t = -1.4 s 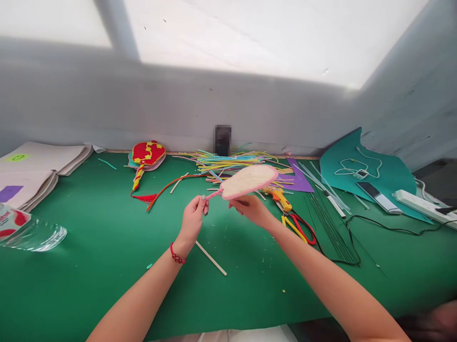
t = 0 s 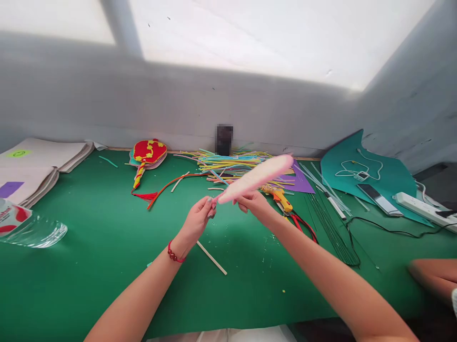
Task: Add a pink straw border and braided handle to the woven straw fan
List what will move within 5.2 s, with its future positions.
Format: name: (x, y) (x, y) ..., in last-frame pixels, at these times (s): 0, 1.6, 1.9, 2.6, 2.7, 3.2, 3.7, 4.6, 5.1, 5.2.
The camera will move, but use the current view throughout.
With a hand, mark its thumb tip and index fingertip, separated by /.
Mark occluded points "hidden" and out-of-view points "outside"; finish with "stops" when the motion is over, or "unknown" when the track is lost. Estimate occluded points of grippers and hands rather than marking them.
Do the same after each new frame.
woven straw fan with pink border: (256, 179) (290, 271) (267, 189) (229, 174) (228, 176) (225, 179) (229, 184) (228, 183) (254, 199) (258, 220)
left hand: (213, 197)/(213, 210) (229, 221)/(225, 234) (221, 205)/(220, 218) (225, 211)/(225, 217) (226, 211)/(227, 219) (232, 213)/(234, 213) (228, 213)/(231, 211) (223, 206)/(221, 215) (228, 221)/(227, 230) (229, 228)/(227, 237)
right hand: (234, 195)/(234, 208) (251, 215)/(257, 221) unknown

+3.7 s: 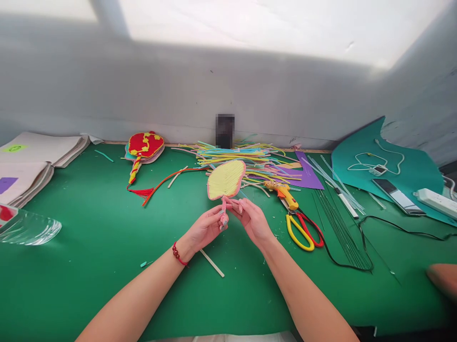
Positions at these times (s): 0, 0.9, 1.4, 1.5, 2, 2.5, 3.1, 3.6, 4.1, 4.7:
woven straw fan with pink border: (226, 181) (227, 179) (255, 198) (258, 222) (290, 308) (252, 181) (244, 191) (284, 276) (258, 187) (242, 188)
left hand: (225, 213)/(229, 211) (220, 204)/(218, 214) (225, 222)/(224, 232) (226, 229)/(224, 239) (229, 285)/(223, 297) (217, 213)/(221, 228) (227, 215)/(227, 228) (241, 266)/(241, 277) (220, 219)/(225, 235) (227, 213)/(229, 224)
right hand: (241, 200)/(244, 213) (231, 209)/(230, 216) (223, 206)/(233, 212) (224, 211)/(236, 214) (225, 264)/(240, 251) unknown

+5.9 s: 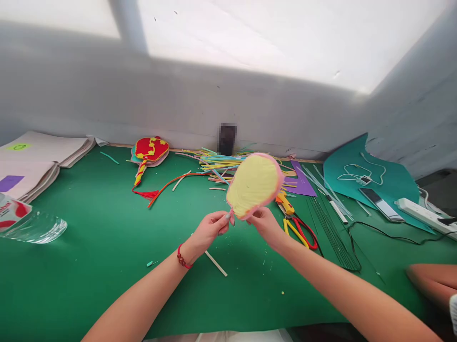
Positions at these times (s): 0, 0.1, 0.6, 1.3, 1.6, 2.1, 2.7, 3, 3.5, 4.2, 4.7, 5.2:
woven straw fan with pink border: (254, 186) (247, 182) (250, 199) (296, 287) (309, 284) (266, 203) (253, 193) (253, 194) (266, 203) (265, 202) (266, 202) (260, 198)
left hand: (230, 213)/(231, 226) (229, 210)/(231, 222) (231, 218)/(229, 231) (244, 260)/(244, 269) (242, 256)/(244, 268) (234, 222)/(232, 237) (235, 213)/(231, 226) (234, 214)/(231, 226) (239, 219)/(233, 234) (239, 219)/(235, 232) (242, 221)/(234, 235) (242, 227)/(245, 240)
right hand: (238, 210)/(236, 217) (238, 213)/(237, 220) (234, 220)/(236, 225) (243, 254)/(245, 256) (246, 246)/(245, 253) (237, 216)/(234, 228) (236, 215)/(234, 224) (236, 216)/(233, 225) (234, 224)/(236, 232) (233, 225)/(240, 229) (234, 222)/(240, 232) (243, 219)/(245, 229)

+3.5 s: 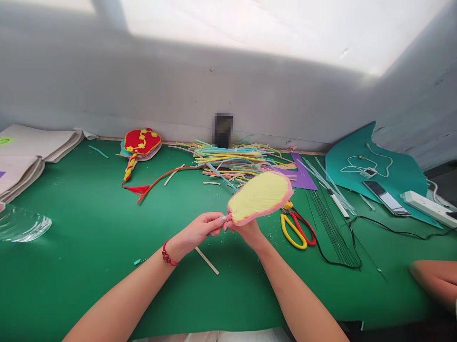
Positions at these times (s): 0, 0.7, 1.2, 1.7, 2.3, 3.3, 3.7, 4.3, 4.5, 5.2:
woven straw fan with pink border: (259, 198) (258, 197) (260, 197) (253, 192) (254, 186) (244, 183) (242, 179) (246, 181) (246, 181) (241, 183)
left hand: (230, 216)/(223, 232) (229, 215)/(225, 230) (233, 217)/(225, 233) (232, 224)/(235, 238) (236, 220)/(229, 235) (227, 221)/(225, 232) (229, 213)/(226, 227) (228, 218)/(222, 231) (229, 219)/(223, 231) (227, 213)/(223, 226)
right hand: (225, 221)/(228, 229) (223, 222)/(232, 226) (224, 219)/(232, 229) (233, 216)/(237, 226) (228, 212)/(231, 216) (225, 210)/(220, 213) (229, 209)/(224, 225) (227, 213)/(218, 211) (227, 212)/(218, 212) (225, 210)/(218, 216)

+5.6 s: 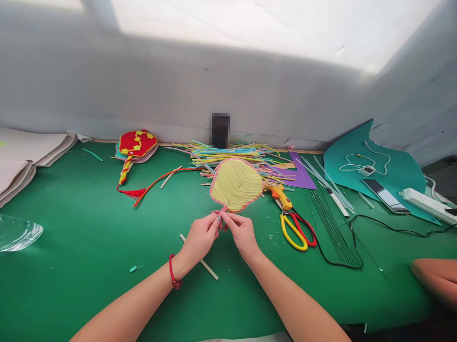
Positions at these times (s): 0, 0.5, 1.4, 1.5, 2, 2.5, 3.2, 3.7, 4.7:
right hand: (222, 214)/(215, 223) (222, 215)/(214, 213) (221, 214)/(212, 210) (221, 215)/(212, 210) (221, 215)/(212, 210) (221, 215)/(213, 212) stops

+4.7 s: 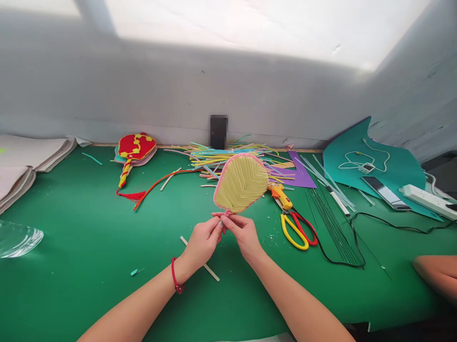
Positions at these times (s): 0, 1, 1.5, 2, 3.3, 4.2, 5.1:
woven straw fan with pink border: (241, 183) (250, 196) (228, 195) (215, 193) (216, 192) (218, 191) (220, 190)
left hand: (223, 222)/(219, 237) (220, 224)/(218, 232) (218, 209)/(221, 211) (210, 203)/(214, 208) (209, 200)/(213, 205) (213, 207)/(215, 205) (211, 205)/(210, 200)
right hand: (222, 217)/(216, 215) (224, 217)/(225, 210) (232, 204)/(226, 206) (226, 131)/(229, 137) (216, 149)/(224, 145) (230, 193)/(231, 198) (232, 194)/(232, 198)

